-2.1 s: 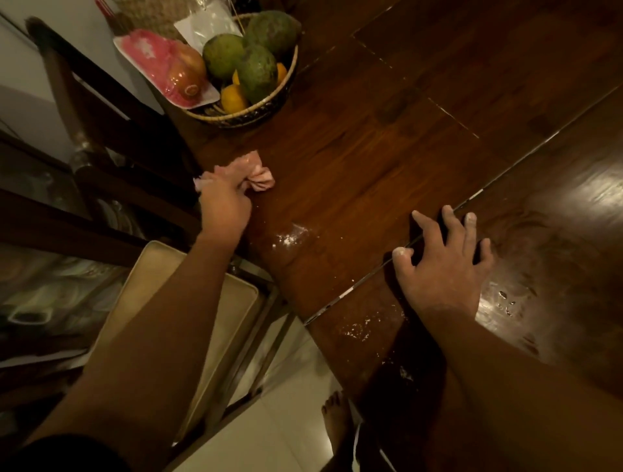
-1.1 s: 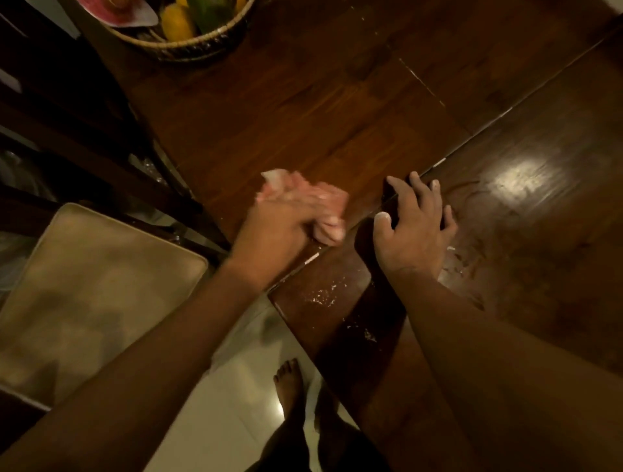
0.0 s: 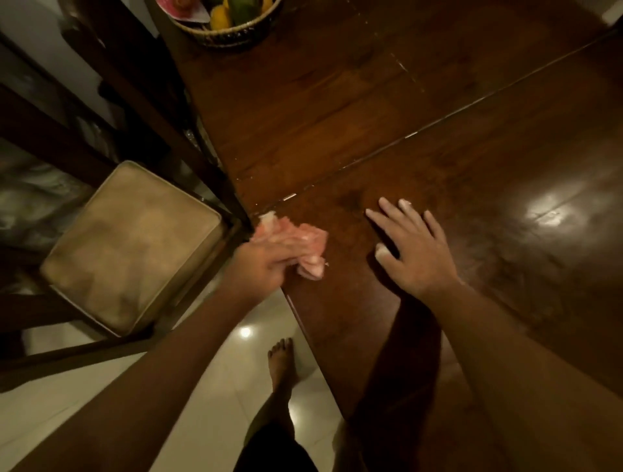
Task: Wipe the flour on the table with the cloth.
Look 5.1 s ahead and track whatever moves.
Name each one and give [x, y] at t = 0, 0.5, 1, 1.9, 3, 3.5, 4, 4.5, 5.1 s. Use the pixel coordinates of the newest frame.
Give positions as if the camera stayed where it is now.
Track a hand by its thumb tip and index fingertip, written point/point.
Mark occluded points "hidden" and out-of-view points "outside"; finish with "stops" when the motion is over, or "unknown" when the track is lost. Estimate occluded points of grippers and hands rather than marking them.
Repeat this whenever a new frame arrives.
pink cloth: [295, 243] [360, 296] [414, 183] [341, 246] [330, 137] [304, 120] [343, 261] [338, 335] [311, 247]
left hand: [286, 256]/[307, 244] [349, 315]/[382, 298] [417, 201]/[442, 193] [313, 245]/[350, 251] [321, 152]/[347, 148] [301, 121]/[312, 107] [317, 255]/[350, 269] [326, 351]/[349, 353] [305, 265]/[329, 264]
right hand: [381, 245]/[371, 208] [423, 302]/[415, 266] [419, 293]/[426, 255] [432, 286]/[449, 254] [432, 286]/[450, 253] [434, 285]/[449, 253] [433, 284]/[449, 252] [437, 283]/[448, 253] [370, 256]/[409, 233]

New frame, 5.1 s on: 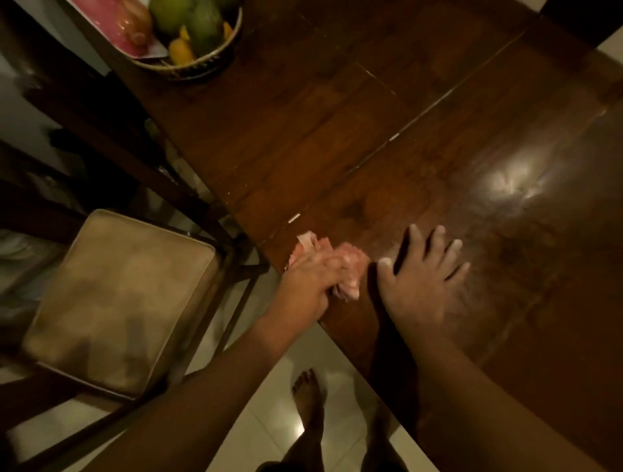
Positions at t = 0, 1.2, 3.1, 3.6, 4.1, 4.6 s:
pink cloth: [330, 265] [295, 110] [356, 338] [510, 471] [499, 384] [493, 221]
left hand: [330, 283]/[351, 277] [298, 121]/[307, 107] [349, 360]/[375, 342] outside [497, 402]/[507, 364] [497, 230]/[502, 201]
right hand: [386, 260]/[416, 231] [371, 247]/[389, 217] [385, 256]/[373, 238] outside/[573, 467] outside outside

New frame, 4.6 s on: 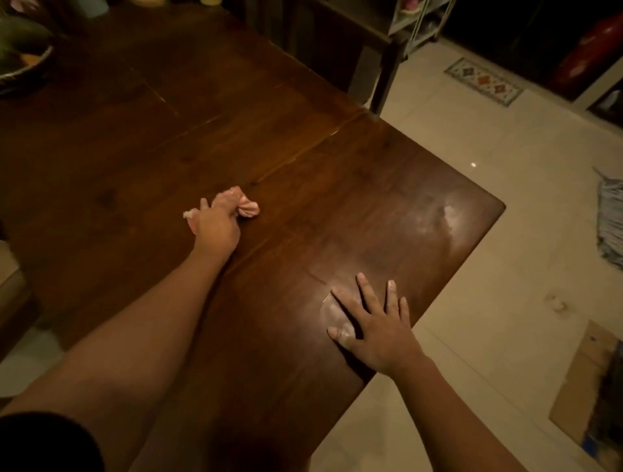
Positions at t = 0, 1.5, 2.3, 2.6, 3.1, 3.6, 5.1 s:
pink cloth: [226, 206] [366, 174] [368, 128] [352, 114] [364, 131] [331, 103] [255, 43]
left hand: [227, 212]/[235, 191] [371, 181]/[370, 159] [363, 147]/[385, 123] [353, 126]/[354, 97] [370, 146]/[363, 112] [345, 114]/[332, 91] [267, 51]/[258, 32]
right hand: [330, 329]/[339, 284] [434, 188]/[421, 160] [413, 147]/[399, 135] [411, 141]/[400, 133] [411, 70]/[408, 54] [375, 31]/[356, 33] outside

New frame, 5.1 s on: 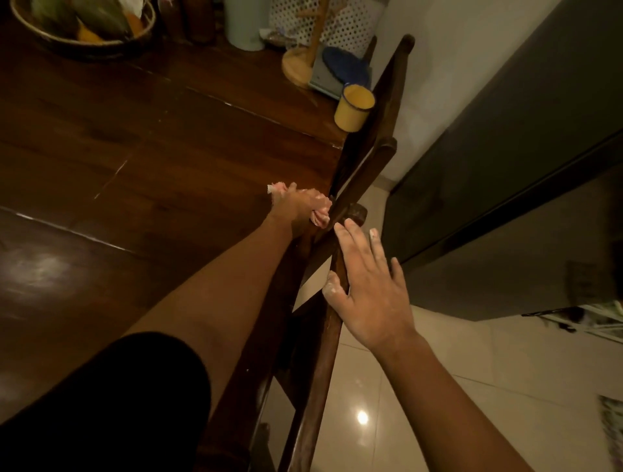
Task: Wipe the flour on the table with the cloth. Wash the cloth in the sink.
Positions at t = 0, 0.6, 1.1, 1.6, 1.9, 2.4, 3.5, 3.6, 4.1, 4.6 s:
pink cloth: [305, 203] [186, 400] outside hidden hidden outside outside outside outside outside
left hand: [306, 224]/[327, 196] [187, 427]/[215, 406] outside unknown
right hand: [331, 275]/[340, 222] [298, 321]/[297, 290] outside unknown

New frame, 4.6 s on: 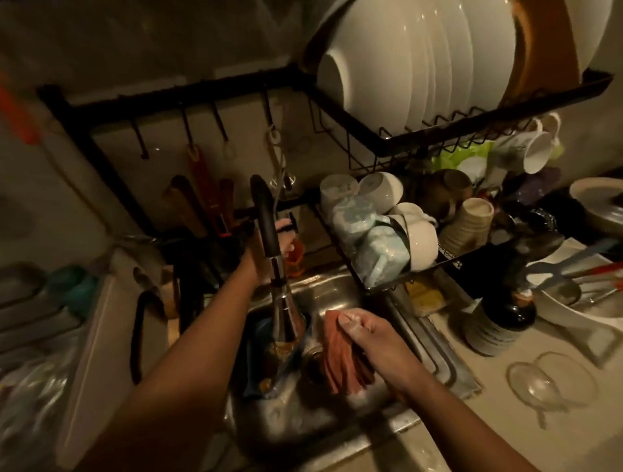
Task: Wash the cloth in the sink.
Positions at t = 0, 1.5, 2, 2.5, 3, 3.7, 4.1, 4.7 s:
pink cloth: [345, 352] [303, 368] [289, 379] [304, 366] [307, 368] [303, 363] stops
left hand: [288, 236]/[289, 224] [283, 305]/[293, 308] [274, 361]/[283, 353] [288, 359]/[290, 334] [299, 370]/[302, 357] [297, 353]/[300, 360] [281, 359]/[284, 359] [301, 380]/[299, 366]
right hand: [343, 316]/[330, 318] [310, 354]/[305, 354] [283, 355]/[287, 360] [312, 342]/[302, 341] [315, 369]/[312, 356] [313, 353]/[312, 357] [310, 351]/[306, 346] [307, 362]/[308, 363]

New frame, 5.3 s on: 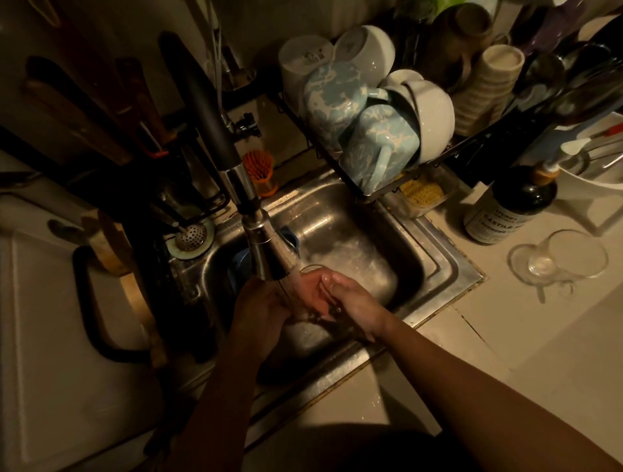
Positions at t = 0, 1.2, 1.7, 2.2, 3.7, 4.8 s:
left hand: [284, 275]/[292, 271] [303, 282]/[310, 284] [290, 284]/[298, 278] [295, 277]/[292, 278] [301, 279]/[294, 269] [292, 286]/[295, 287]
right hand: [322, 277]/[308, 282] [320, 282]/[316, 289] [311, 279]/[302, 281] [303, 292]/[307, 303] [308, 294]/[310, 308] [312, 286]/[306, 295]

